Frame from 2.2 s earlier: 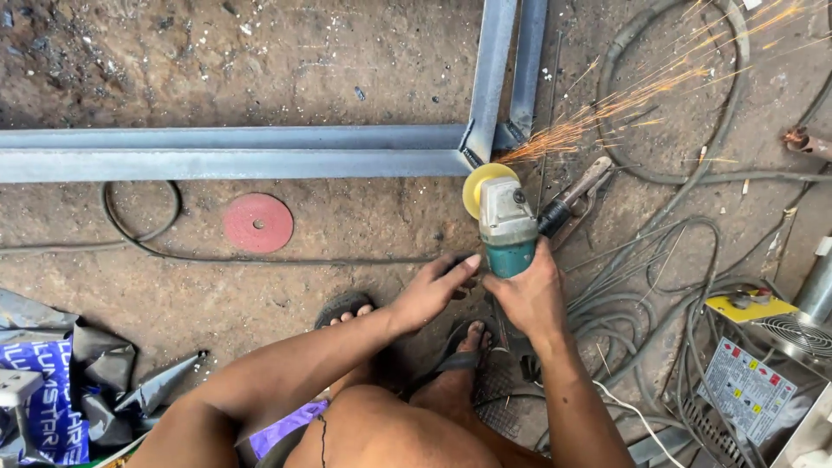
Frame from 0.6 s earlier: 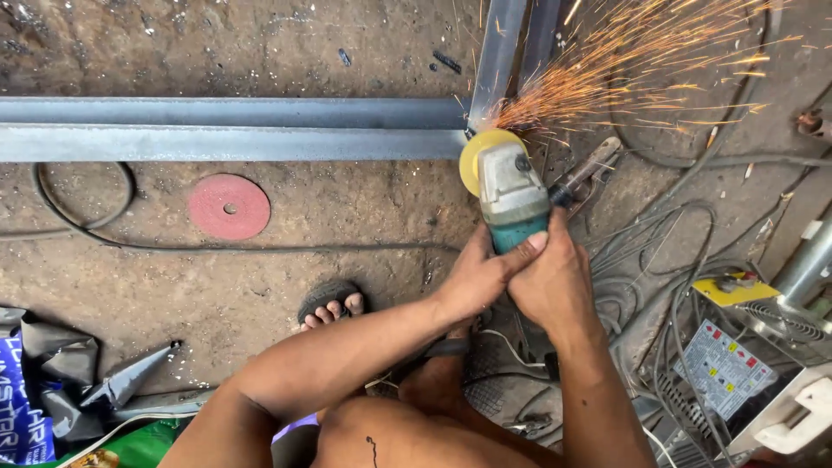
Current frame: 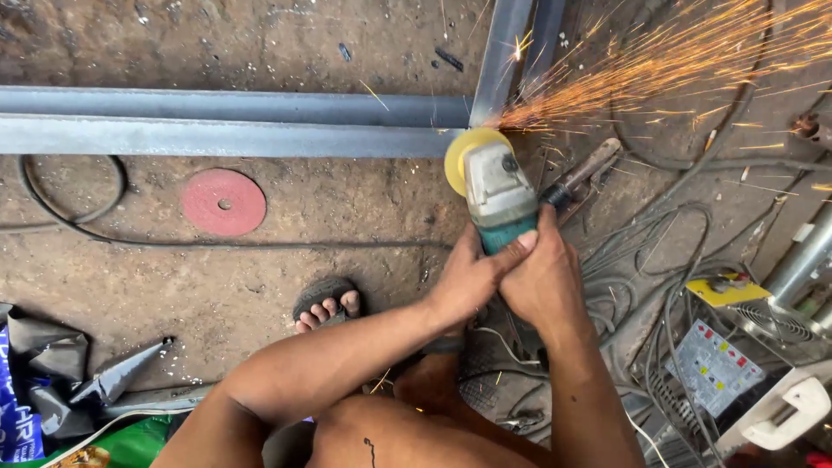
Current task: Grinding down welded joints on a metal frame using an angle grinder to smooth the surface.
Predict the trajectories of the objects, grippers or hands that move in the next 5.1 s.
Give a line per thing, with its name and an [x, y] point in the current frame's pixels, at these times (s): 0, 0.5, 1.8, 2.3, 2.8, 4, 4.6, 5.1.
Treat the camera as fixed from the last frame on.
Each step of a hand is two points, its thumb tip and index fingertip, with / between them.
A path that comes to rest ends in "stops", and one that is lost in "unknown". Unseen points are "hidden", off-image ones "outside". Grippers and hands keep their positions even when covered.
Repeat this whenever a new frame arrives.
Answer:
teal and silver angle grinder with yellow disc: [498, 194] [509, 192] [500, 193] [500, 189] [508, 191] [503, 187] [517, 195] [514, 193]
left hand: [552, 229]/[520, 224] [559, 230]/[529, 221] [547, 236]/[519, 221] [557, 225]/[524, 215] [563, 226]/[528, 220] [552, 224]/[522, 216] [571, 233]/[536, 227] [567, 234]/[533, 221]
right hand: [521, 245]/[527, 214] [536, 240]/[536, 214] [527, 247]/[528, 217] [525, 239]/[526, 211] [529, 243]/[531, 216] [528, 239]/[531, 207] [538, 247]/[539, 218] [542, 243]/[538, 216]

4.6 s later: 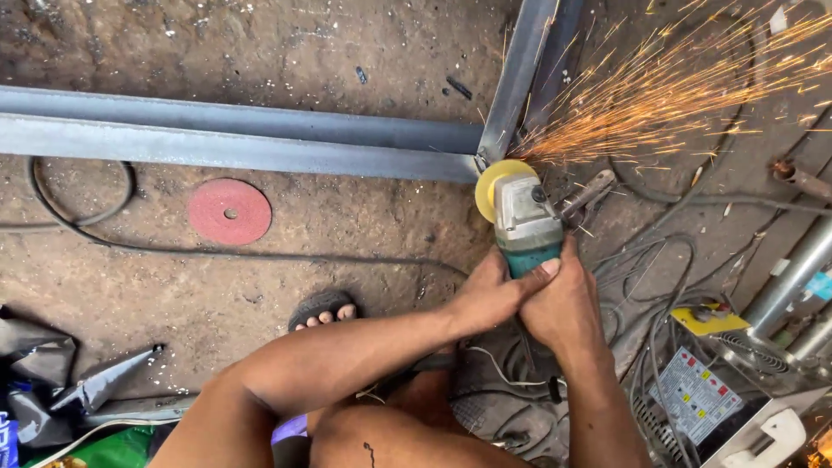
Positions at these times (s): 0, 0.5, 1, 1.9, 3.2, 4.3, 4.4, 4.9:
left hand: [577, 260]/[540, 251] [573, 261]/[537, 246] [569, 261]/[536, 251] [568, 259]/[535, 244] [567, 270]/[531, 259] [561, 272]/[532, 258] [553, 279]/[544, 254] [585, 270]/[544, 273]
right hand: [542, 271]/[543, 243] [546, 267]/[542, 241] [538, 270]/[538, 240] [540, 268]/[539, 238] [540, 281]/[540, 256] [540, 281]/[542, 253] [532, 286]/[544, 255] [549, 278]/[545, 255]

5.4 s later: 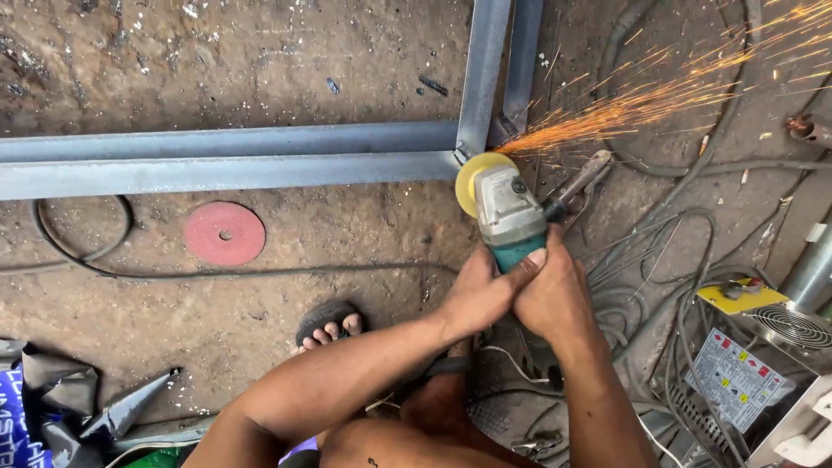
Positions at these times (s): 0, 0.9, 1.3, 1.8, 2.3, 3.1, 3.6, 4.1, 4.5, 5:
teal and silver angle grinder with yellow disc: [506, 212] [515, 225] [513, 226] [514, 220] [509, 211] [504, 179] [534, 178] [537, 129] [515, 194] [510, 174]
left hand: [566, 244]/[527, 243] [563, 262]/[525, 260] [563, 261]/[527, 257] [565, 253]/[531, 255] [560, 241]/[531, 246] [557, 215]/[532, 194] [575, 224]/[581, 182] unknown
right hand: [534, 261]/[534, 231] [541, 272]/[537, 243] [538, 272]/[531, 245] [543, 266]/[535, 236] [539, 257]/[534, 228] [530, 226]/[537, 187] [543, 200]/[547, 143] [563, 156]/[561, 90] [562, 248]/[563, 202] [559, 219]/[556, 174]

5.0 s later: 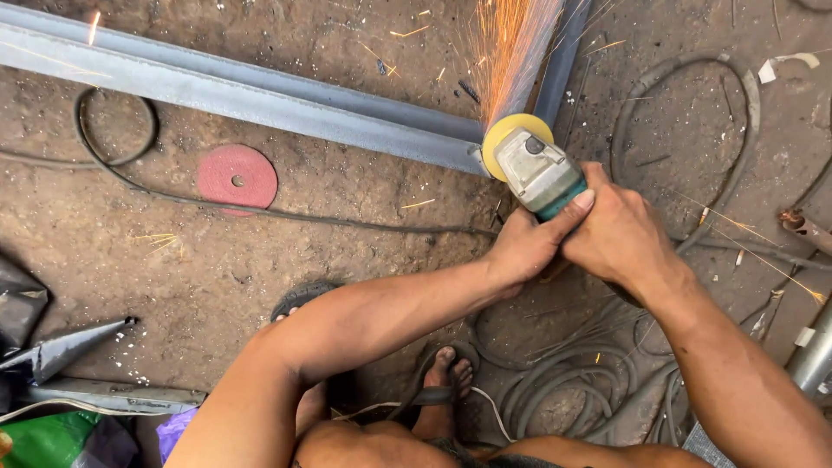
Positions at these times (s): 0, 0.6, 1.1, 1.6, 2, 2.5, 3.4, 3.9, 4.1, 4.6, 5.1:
teal and silver angle grinder with yellow disc: [537, 172] [538, 176] [541, 172] [538, 174] [528, 177] [532, 181] [554, 173] [561, 179] [545, 190] [530, 188] [539, 192]
left hand: [601, 186]/[581, 203] [600, 166]/[576, 190] [606, 182]/[580, 205] [599, 181]/[576, 198] [597, 186]/[579, 203] [327, 308]/[295, 309] [263, 320]/[230, 325] unknown
right hand: [578, 217]/[579, 180] [581, 217]/[583, 182] [581, 213]/[582, 178] [579, 227]/[580, 179] [573, 226]/[573, 178] [550, 261]/[581, 173] [565, 258]/[591, 185] [562, 255]/[600, 190] [561, 264]/[589, 192] [564, 240]/[568, 195] [577, 237]/[582, 199]

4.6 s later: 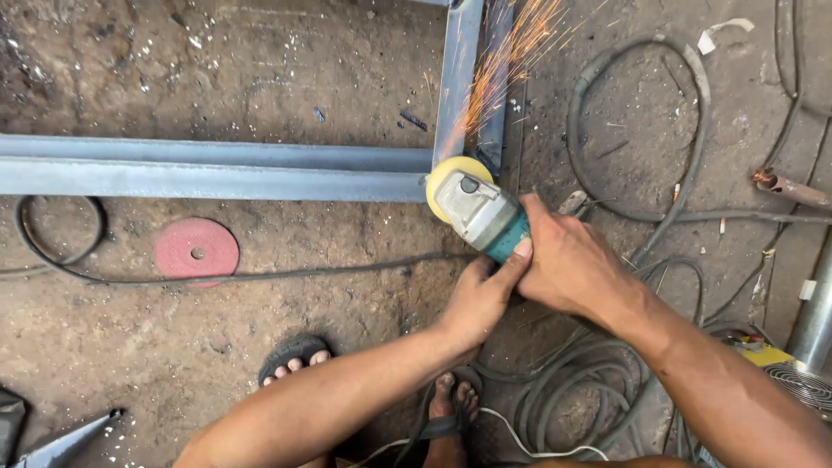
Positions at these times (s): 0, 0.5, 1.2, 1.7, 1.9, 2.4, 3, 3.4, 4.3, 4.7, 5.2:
teal and silver angle grinder with yellow disc: [476, 211] [485, 213] [480, 216] [483, 213] [482, 218] [500, 186] [492, 191] [485, 189] [476, 189] [490, 208] [490, 191]
left hand: [541, 236]/[529, 260] [538, 235]/[534, 261] [537, 241]/[536, 258] [525, 243]/[527, 243] [526, 243]/[536, 246] [560, 195]/[542, 196] [557, 202]/[550, 212] [546, 214]/[535, 222] [538, 195]/[532, 201] [546, 215]/[529, 217] [549, 206]/[531, 207]
right hand: [519, 256]/[517, 209] [529, 252]/[531, 210] [525, 260]/[528, 221] [522, 256]/[527, 211] [525, 255]/[531, 225] [548, 222]/[545, 183] [544, 224]/[535, 185] [539, 221]/[531, 181] [531, 219]/[522, 178] [539, 234]/[529, 195] [544, 221]/[534, 182]

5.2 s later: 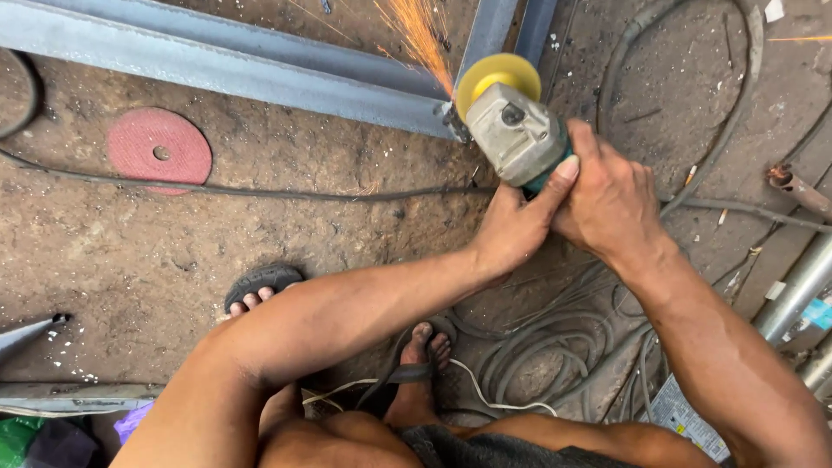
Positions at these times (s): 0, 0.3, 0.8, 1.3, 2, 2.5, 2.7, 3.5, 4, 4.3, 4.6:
teal and silver angle grinder with yellow disc: [515, 130] [517, 135] [518, 139] [515, 146] [510, 151] [505, 168] [516, 150] [511, 131] [508, 149] [542, 135] [508, 151]
left hand: [588, 154]/[556, 157] [589, 156]/[557, 156] [596, 158]/[561, 159] [589, 164]/[554, 163] [584, 164]/[551, 165] [583, 176]/[554, 176] [584, 170]/[555, 172] [585, 162]/[558, 165] [591, 170]/[562, 180] [610, 169]/[573, 170] [577, 176]/[554, 191]
right hand: [567, 176]/[566, 129] [562, 179]/[563, 136] [562, 182]/[562, 138] [561, 187]/[559, 143] [557, 191]/[557, 146] [548, 201]/[547, 154] [555, 193]/[559, 147] [558, 182]/[562, 136] [555, 196]/[559, 146] [578, 184]/[585, 144] [557, 200]/[559, 149]

